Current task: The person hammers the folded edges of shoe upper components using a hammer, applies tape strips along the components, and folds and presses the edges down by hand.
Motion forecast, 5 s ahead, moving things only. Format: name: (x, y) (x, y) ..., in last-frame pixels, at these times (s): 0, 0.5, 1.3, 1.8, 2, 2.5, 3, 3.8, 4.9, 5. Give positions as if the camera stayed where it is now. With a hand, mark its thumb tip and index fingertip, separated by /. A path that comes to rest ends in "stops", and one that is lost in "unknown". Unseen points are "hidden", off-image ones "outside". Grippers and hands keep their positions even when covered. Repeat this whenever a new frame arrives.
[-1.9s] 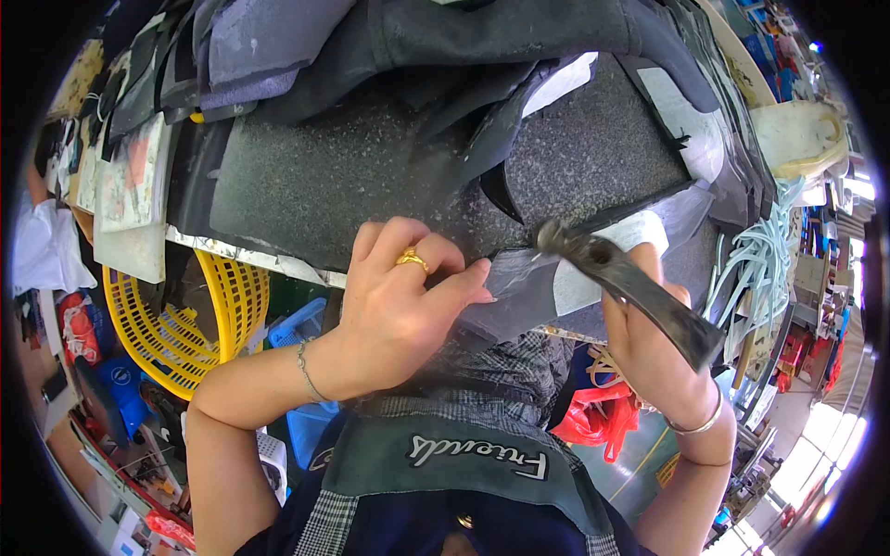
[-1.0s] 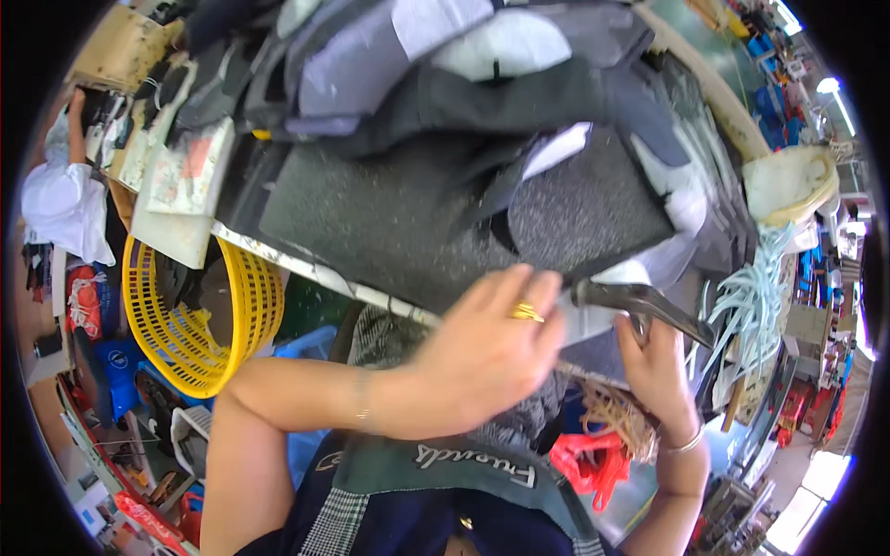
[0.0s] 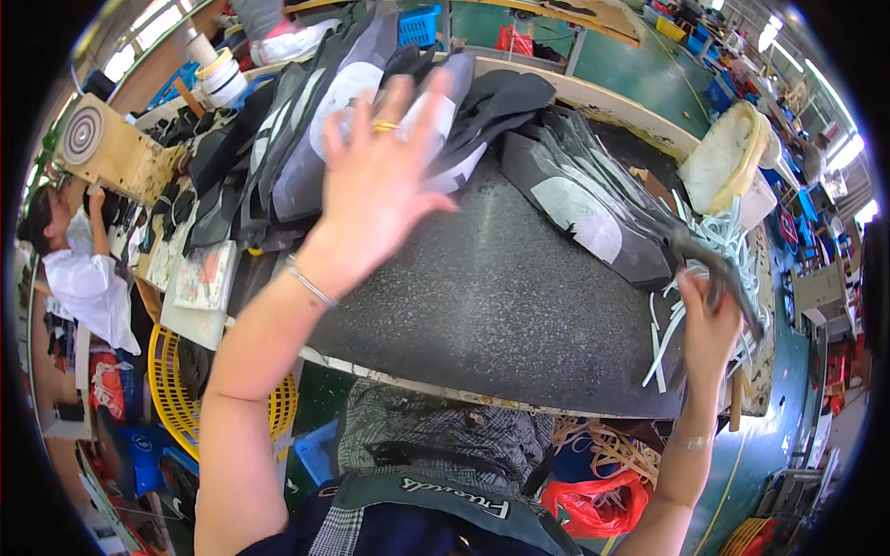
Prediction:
metal hammer: (716, 281) (661, 226) (656, 228) (647, 199) (654, 219) (580, 338) (577, 320) (560, 318) (599, 288) (602, 282)
gray shoe upper with white patch: (577, 217) (580, 232) (571, 238) (570, 288) (490, 340) (474, 360) (461, 380) (466, 373) (496, 331) (496, 332)
left hand: (436, 185)/(443, 84) (566, 250)/(608, 233) (577, 273)/(601, 263) (480, 295)/(505, 229) (466, 377)/(477, 332) (466, 375)/(479, 323) (495, 323)/(499, 313) (462, 355)/(480, 338) (471, 325)/(482, 313) (470, 325)/(483, 313)
right hand: (683, 283)/(693, 269) (623, 239)/(643, 205) (618, 246)/(644, 214) (629, 234)/(650, 213) (625, 217)/(646, 193) (566, 356)/(578, 344) (554, 343)/(565, 330) (557, 333)/(551, 312) (585, 313)/(585, 290) (583, 310)/(583, 288)

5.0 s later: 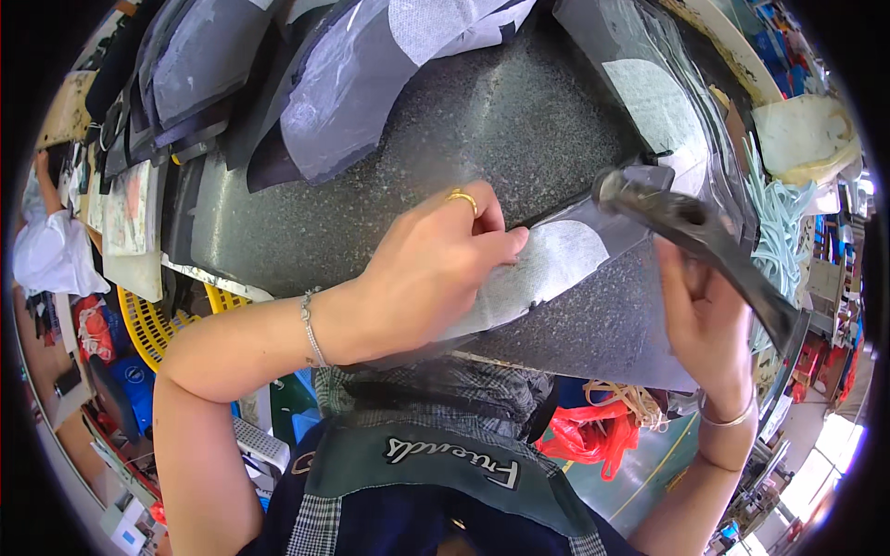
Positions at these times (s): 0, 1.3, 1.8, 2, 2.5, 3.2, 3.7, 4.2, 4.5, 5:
metal hammer: (693, 239) (574, 277) (591, 298) (599, 262) (537, 296) (479, 281) (601, 255) (801, 308) (768, 178) (739, 170)
gray shoe upper with white patch: (535, 271) (492, 303) (518, 272) (506, 280) (495, 275) (490, 284) (532, 273) outside outside outside
gray shoe upper with white patch: (661, 122) (661, 122) (661, 122) (661, 122) (661, 122) (661, 122) (661, 122) (661, 122) (661, 122) (642, 190)
left hand: (498, 255)/(522, 243) (415, 313)/(431, 293) (428, 281)/(439, 249) (415, 298)/(432, 273) (390, 309)/(380, 272) (396, 317)/(389, 301) (467, 346)/(478, 305) outside (640, 82)/(718, 56) (656, 253)/(658, 241)
right hand: (658, 266)/(665, 237) (564, 317)/(557, 293) (577, 321)/(581, 276) (575, 295)/(574, 253) (524, 312)/(532, 308) (485, 307)/(474, 287) (584, 286)/(592, 258) (801, 285)/(792, 297) (734, 152)/(758, 156) (687, 165)/(723, 155)

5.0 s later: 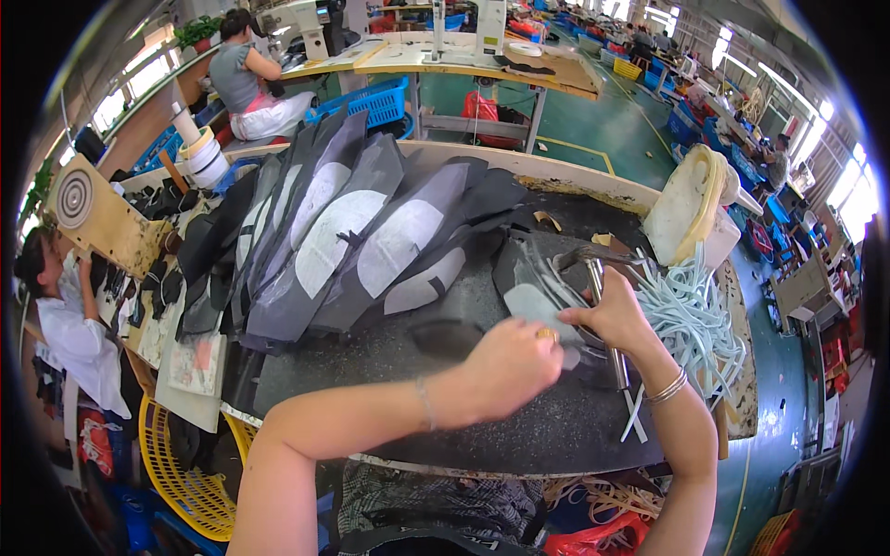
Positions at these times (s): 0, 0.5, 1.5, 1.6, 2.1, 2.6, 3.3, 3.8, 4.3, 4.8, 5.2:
metal hammer: (602, 295) (612, 307) (555, 419) (560, 405) (537, 410) (529, 405) (559, 376) (543, 367) (534, 386) (499, 405) (475, 462)
gray shoe upper with white patch: (515, 347) (439, 453) (437, 455) (438, 454) (445, 451) (439, 451) (453, 420) (460, 416) (455, 420) (434, 434) (426, 430)
left hand: (541, 378)/(538, 371) (421, 453)/(416, 443) (480, 414)/(487, 399) (477, 417)/(485, 401) (460, 431)/(474, 411) (440, 441)/(451, 426) (441, 406)/(452, 396) (436, 412)/(461, 398) (432, 424)/(448, 407) (417, 441)/(422, 424) (387, 451)/(394, 441)
right hand: (560, 316)/(591, 291) (585, 301)/(606, 287) (538, 425)/(551, 417) (535, 413)/(549, 408) (525, 414)/(530, 403) (522, 418)/(522, 408) (547, 391)/(550, 379) (538, 384)/(538, 368) (530, 392)/(531, 386) (490, 431)/(476, 415) (472, 483)/(469, 468)

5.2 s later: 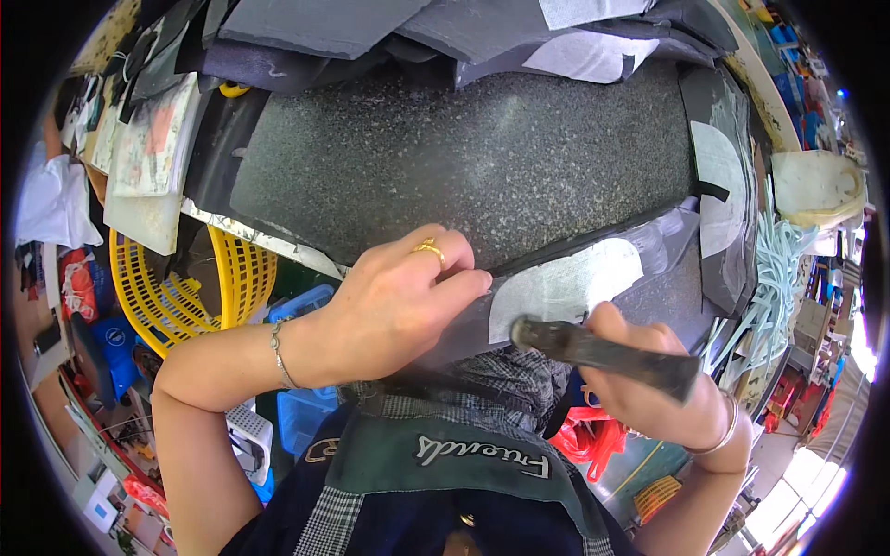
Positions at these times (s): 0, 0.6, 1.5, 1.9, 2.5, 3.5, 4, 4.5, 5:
metal hammer: (601, 354) (633, 276) (581, 286) (643, 267) (779, 264) (695, 263) (742, 198) (659, 289) (649, 290)
gray shoe upper with white patch: (559, 289) (585, 270) (567, 268) (579, 267) hidden hidden hidden hidden hidden
gray shoe upper with white patch and black tab: (719, 188) (719, 188) (719, 188) (719, 188) (719, 188) (608, 237) (600, 470) (510, 283) (483, 307)
stack of gray shoe uppers: (731, 188) (731, 188) (731, 188) (731, 188) (731, 188) (624, 286) (679, 159) (690, 140) (690, 140)
left hand: (459, 294)/(481, 285) (485, 261)/(515, 251) (453, 294)/(471, 270) (456, 294)/(465, 268) unknown
right hand: (585, 384)/(592, 363) (617, 280)/(626, 267) (571, 278)/(579, 264) (611, 278)/(619, 266) (766, 244)/(772, 243) (652, 276)/(663, 252) (714, 183)/(736, 169) (634, 301)/(660, 290) (625, 295)/(653, 295)

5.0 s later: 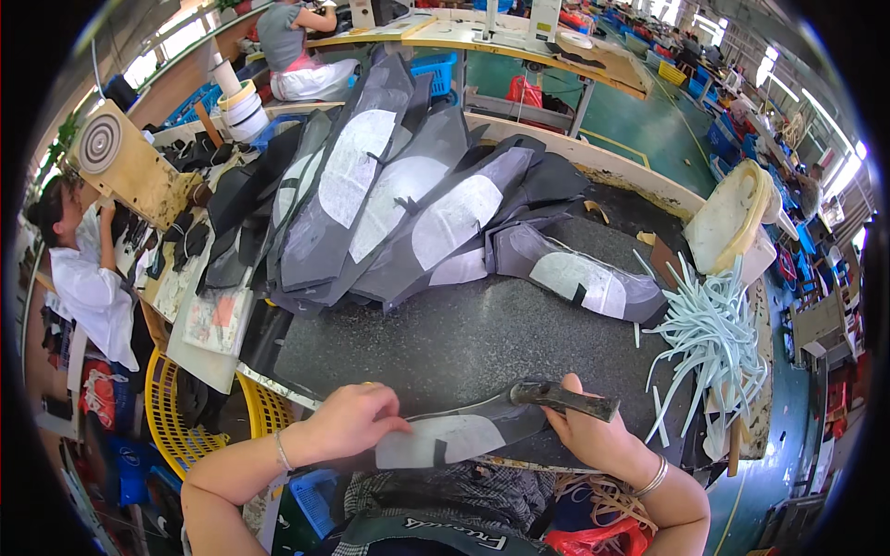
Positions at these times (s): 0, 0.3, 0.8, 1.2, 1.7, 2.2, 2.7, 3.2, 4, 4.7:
metal hammer: (562, 400) (552, 409) (598, 400) (588, 393) (572, 386) (552, 404) (612, 355) (610, 338) (578, 361) (549, 374)
gray shoe upper with white patch and black tab: (438, 439) (434, 432) (443, 438) (440, 451) (457, 457) (461, 456) (495, 432) (502, 416) stops
left hand: (408, 430)/(389, 419) (420, 403)/(437, 373) (501, 396)/(514, 373) (503, 394)/(510, 381) (488, 408)/(502, 390) (465, 415)/(483, 398) (488, 390)/(500, 378) (472, 391)/(494, 378) (460, 400)/(470, 383) (436, 416)/(436, 403)
right hand: (543, 411)/(565, 403) (534, 416)/(554, 405) (572, 415)/(581, 403) (563, 405)/(568, 395) (566, 396)/(564, 379) (548, 414)/(543, 387) (591, 375)/(593, 355) (576, 356)/(583, 335) (582, 370)/(570, 346) (537, 389)/(533, 373)

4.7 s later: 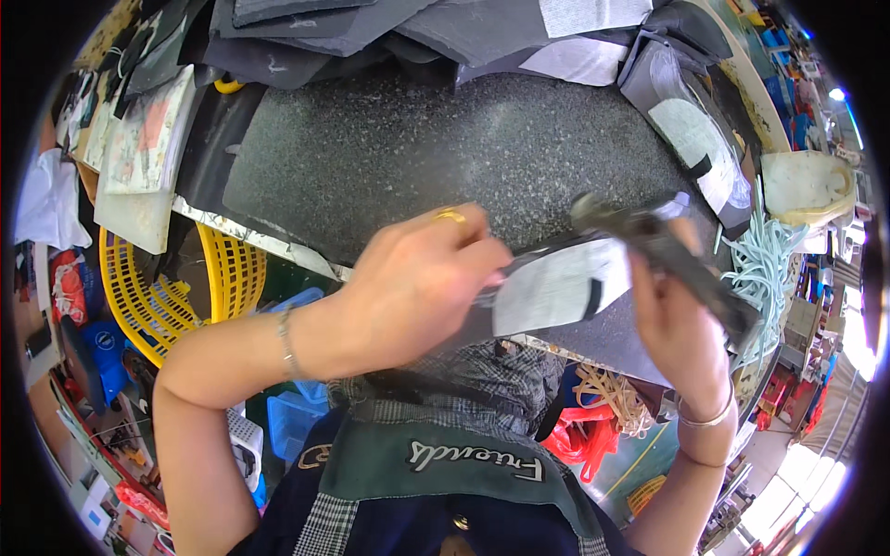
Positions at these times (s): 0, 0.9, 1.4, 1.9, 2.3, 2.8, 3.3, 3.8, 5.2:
metal hammer: (661, 257) (675, 276) (613, 297) (611, 284) (575, 301) (641, 293) (624, 305) (617, 302) (590, 281)
gray shoe upper with white patch and black tab: (556, 285) (580, 272) (580, 269) (569, 277) (574, 275) (567, 271) (557, 268) (562, 253) (566, 234)
left hand: (492, 277)/(500, 260) (507, 264)/(523, 247) (463, 295)/(495, 262) (458, 311)/(478, 277) (454, 306)/(474, 281) (541, 248)/(547, 222) (511, 208)/(518, 197) (511, 229)/(514, 222) (522, 213)/(520, 208)
right hand: (637, 271)/(639, 246) (637, 295)/(646, 270) (601, 296)/(610, 277) (582, 286)/(595, 285) (569, 306)/(568, 271) (616, 295)/(630, 285) (617, 312)/(628, 296) (612, 312)/(627, 284) (581, 297)/(606, 263)

